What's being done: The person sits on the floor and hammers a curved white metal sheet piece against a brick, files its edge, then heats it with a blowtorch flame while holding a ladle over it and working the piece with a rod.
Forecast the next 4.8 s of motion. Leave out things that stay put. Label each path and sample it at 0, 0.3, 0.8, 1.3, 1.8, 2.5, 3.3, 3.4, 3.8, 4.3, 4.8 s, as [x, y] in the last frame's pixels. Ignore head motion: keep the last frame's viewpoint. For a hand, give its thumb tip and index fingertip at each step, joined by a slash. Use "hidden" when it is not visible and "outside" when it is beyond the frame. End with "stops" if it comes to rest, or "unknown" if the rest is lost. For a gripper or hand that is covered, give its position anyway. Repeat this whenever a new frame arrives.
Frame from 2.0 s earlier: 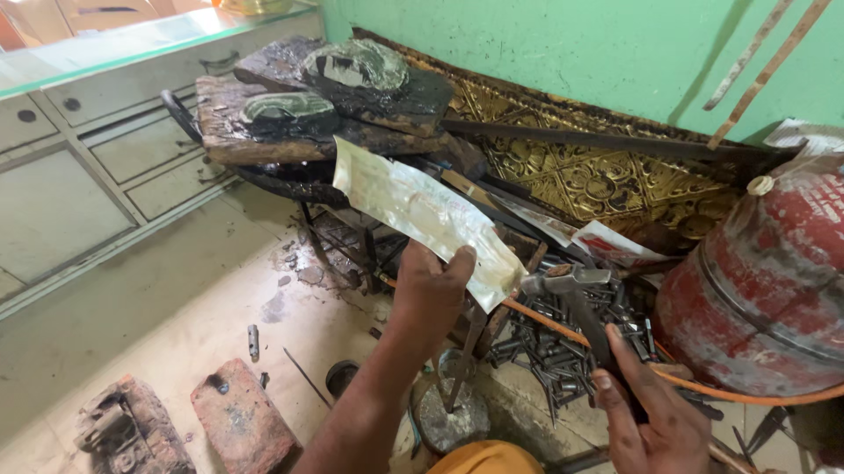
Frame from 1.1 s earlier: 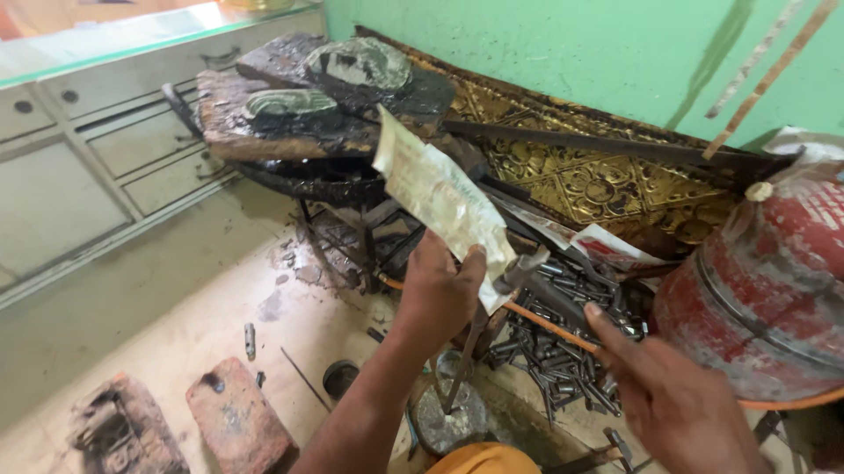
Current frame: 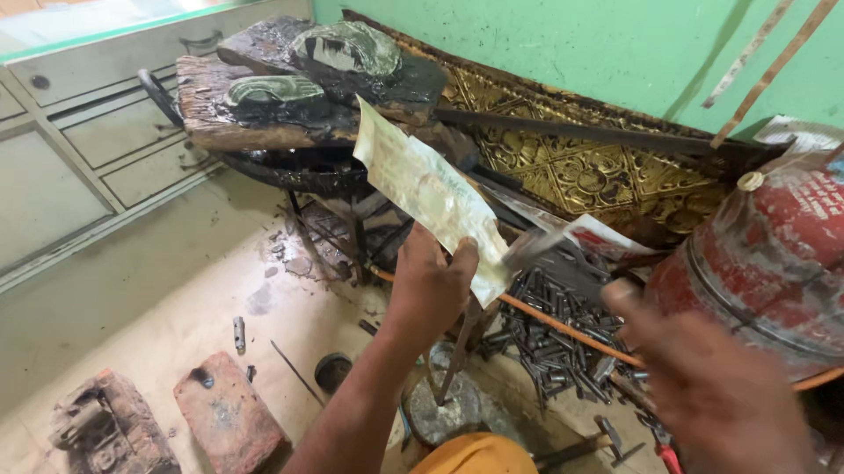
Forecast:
curved white metal sheet: [433, 198] [426, 200] [427, 201] [426, 199] [431, 196] [432, 197] [429, 195] [428, 193] [432, 198] [355, 284] [281, 405]
dark-handled hammer: [580, 274] [569, 292] [573, 314] [556, 306] [552, 292] [555, 300] [562, 282] [545, 290] [661, 308] hidden hidden
left hand: [470, 243]/[456, 221] [466, 244]/[458, 228] [466, 243]/[457, 220] [466, 242]/[447, 232] [470, 241]/[456, 218] [470, 242]/[455, 214] [470, 241]/[465, 215] [471, 242]/[465, 225] [477, 240]/[466, 256] [414, 327]/[422, 320] [298, 450]/[312, 427]
right hand: [644, 358]/[620, 286] [629, 376]/[600, 312] [612, 377]/[599, 328] [599, 372]/[593, 321] [607, 362]/[587, 297] [609, 371]/[590, 304] [629, 361]/[604, 293] [631, 376]/[597, 308] [665, 355]/[684, 318] [600, 374]/[614, 356] [562, 393]/[584, 373]

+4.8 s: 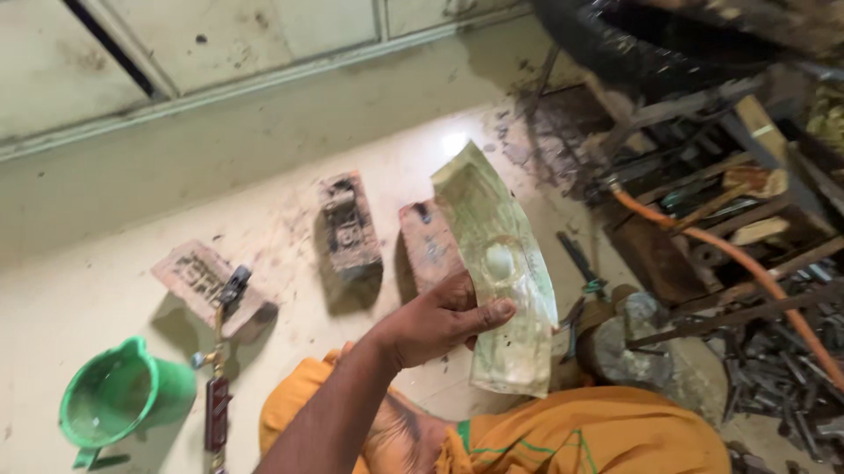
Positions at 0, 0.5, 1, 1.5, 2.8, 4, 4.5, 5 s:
curved white metal sheet: [501, 263] [430, 319] [439, 256] [433, 256] [423, 280] [423, 277] [425, 276] [410, 280]
metal tweezers: hidden [503, 334] hidden hidden [553, 278] [561, 295] [561, 297] [517, 309]
left hand: [507, 308]/[514, 295] [448, 332]/[437, 335] [421, 286]/[404, 258] [422, 286]/[401, 258] [424, 312]/[419, 305] [423, 313]/[419, 307] [425, 312]/[419, 307] [419, 301]/[417, 294]
right hand: [759, 418]/[803, 417] [470, 402]/[467, 379] [461, 280]/[462, 274] [457, 281]/[461, 274] [553, 282]/[554, 270] [572, 299]/[568, 292] [568, 296]/[559, 285] [557, 335]/[541, 310]

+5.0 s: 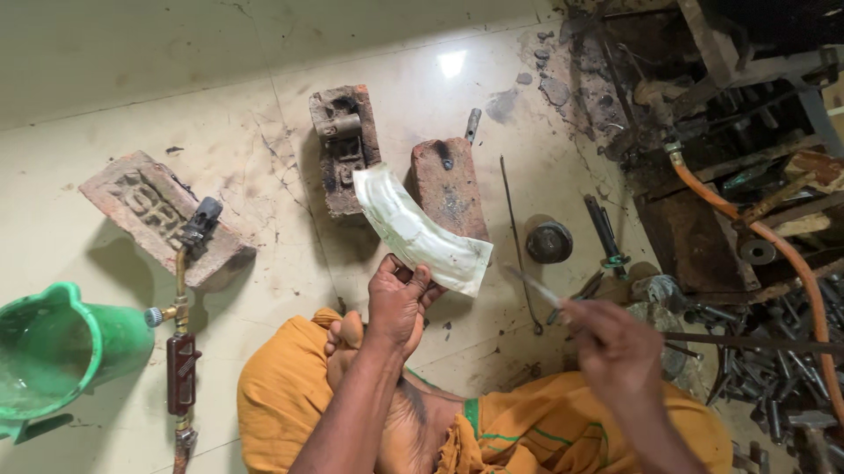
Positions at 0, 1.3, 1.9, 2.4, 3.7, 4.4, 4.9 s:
metal tweezers: [541, 291] [515, 272] [515, 276] [517, 277] [520, 288] stops
left hand: [425, 265]/[422, 255] [437, 269]/[433, 257] [438, 268]/[432, 256] [436, 268]/[431, 257] [441, 270]/[436, 264] stops
right hand: [579, 323]/[567, 295] [543, 303]/[536, 282] [541, 307]/[536, 285] [544, 312]/[539, 289] [548, 319]/[542, 300] stops

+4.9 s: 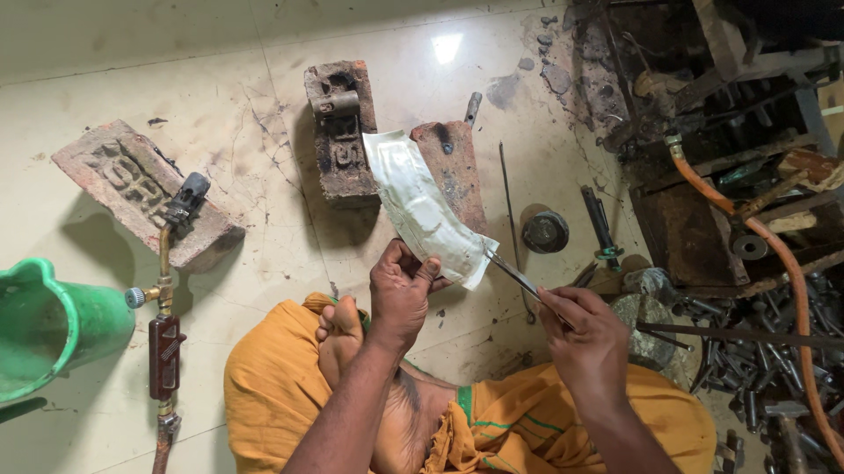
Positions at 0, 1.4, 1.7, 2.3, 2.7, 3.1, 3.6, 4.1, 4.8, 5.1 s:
metal tweezers: [518, 278] [566, 270] [569, 254] [513, 261] [515, 261] [515, 262] [521, 268] [523, 269] [519, 277] [520, 278]
right hand: [543, 309]/[543, 289] [570, 275]/[568, 264] [578, 268]/[578, 257] [540, 296]/[537, 274] [542, 292]/[539, 273] [543, 293]/[541, 275] [547, 300]/[545, 280] [546, 299]/[546, 281] [543, 306]/[542, 290] [544, 305]/[542, 291]

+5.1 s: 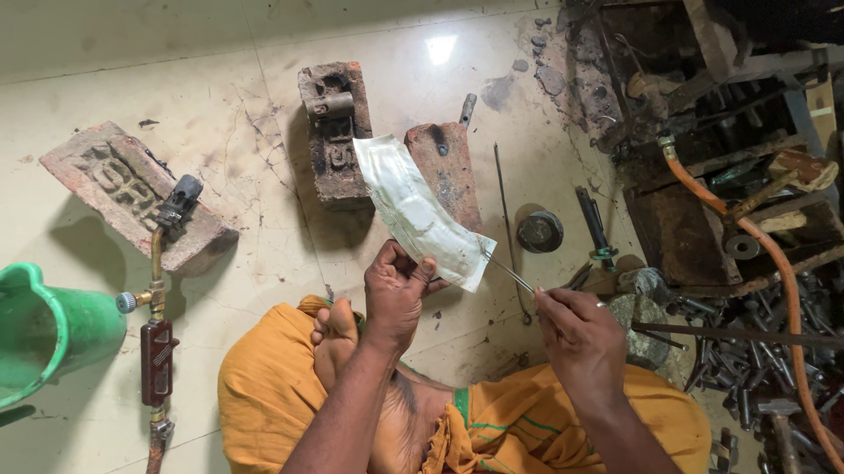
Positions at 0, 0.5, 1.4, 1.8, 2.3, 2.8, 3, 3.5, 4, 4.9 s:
curved white metal sheet: [417, 217] [417, 217] [424, 214] [432, 220] [438, 234] [439, 217] [446, 206] [447, 214] [432, 219] [438, 210]
metal tweezers: [517, 279] [513, 278] [513, 282] [541, 317] [535, 316] [531, 314] [537, 312] [534, 271] [531, 214] [517, 216]
left hand: [432, 257]/[425, 254] [432, 259]/[427, 255] [437, 260]/[431, 259] [440, 258]/[432, 257] [443, 269]/[438, 263] [439, 233]/[433, 229] [445, 218]/[441, 207] [445, 242]/[438, 235] [446, 236]/[437, 239] [440, 244]/[446, 246]
right hand: [541, 307]/[539, 292] [540, 309]/[539, 294] [545, 317]/[535, 295] [563, 344]/[565, 329] [556, 340]/[559, 325] [550, 338]/[552, 328] [556, 342]/[558, 329] [529, 299]/[523, 284] [503, 229]/[510, 213] [486, 215]/[495, 202]

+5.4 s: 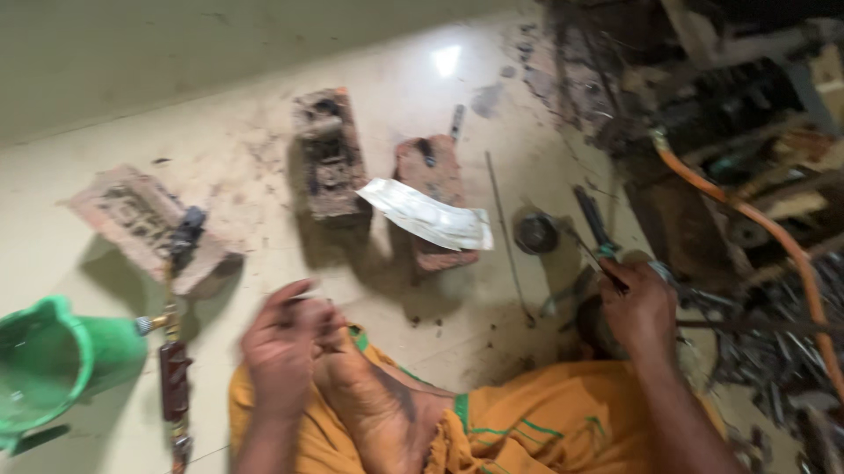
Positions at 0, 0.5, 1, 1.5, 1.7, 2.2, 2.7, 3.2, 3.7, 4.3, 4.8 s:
curved white metal sheet: [426, 219] [426, 219] [426, 219] [426, 219] [431, 218] [482, 142] [468, 209] [451, 225] stops
metal tweezers: [591, 253] [550, 246] [546, 272] [529, 227] [515, 214] [536, 204] [557, 195] [530, 203] [532, 217] [477, 327] [476, 327]
left hand: [310, 305]/[309, 284] [257, 342]/[243, 325] [261, 337]/[252, 324] [269, 336]/[260, 324] stops
right hand: [601, 276]/[604, 255] [568, 244]/[563, 245] [555, 291]/[562, 282] [508, 241]/[517, 237] [494, 216]/[499, 225] [552, 160]/[556, 161] [533, 217]/[535, 214] [506, 221]/[511, 218] [515, 225]/[517, 241] [525, 336]/[501, 321] [520, 334]/[497, 319]

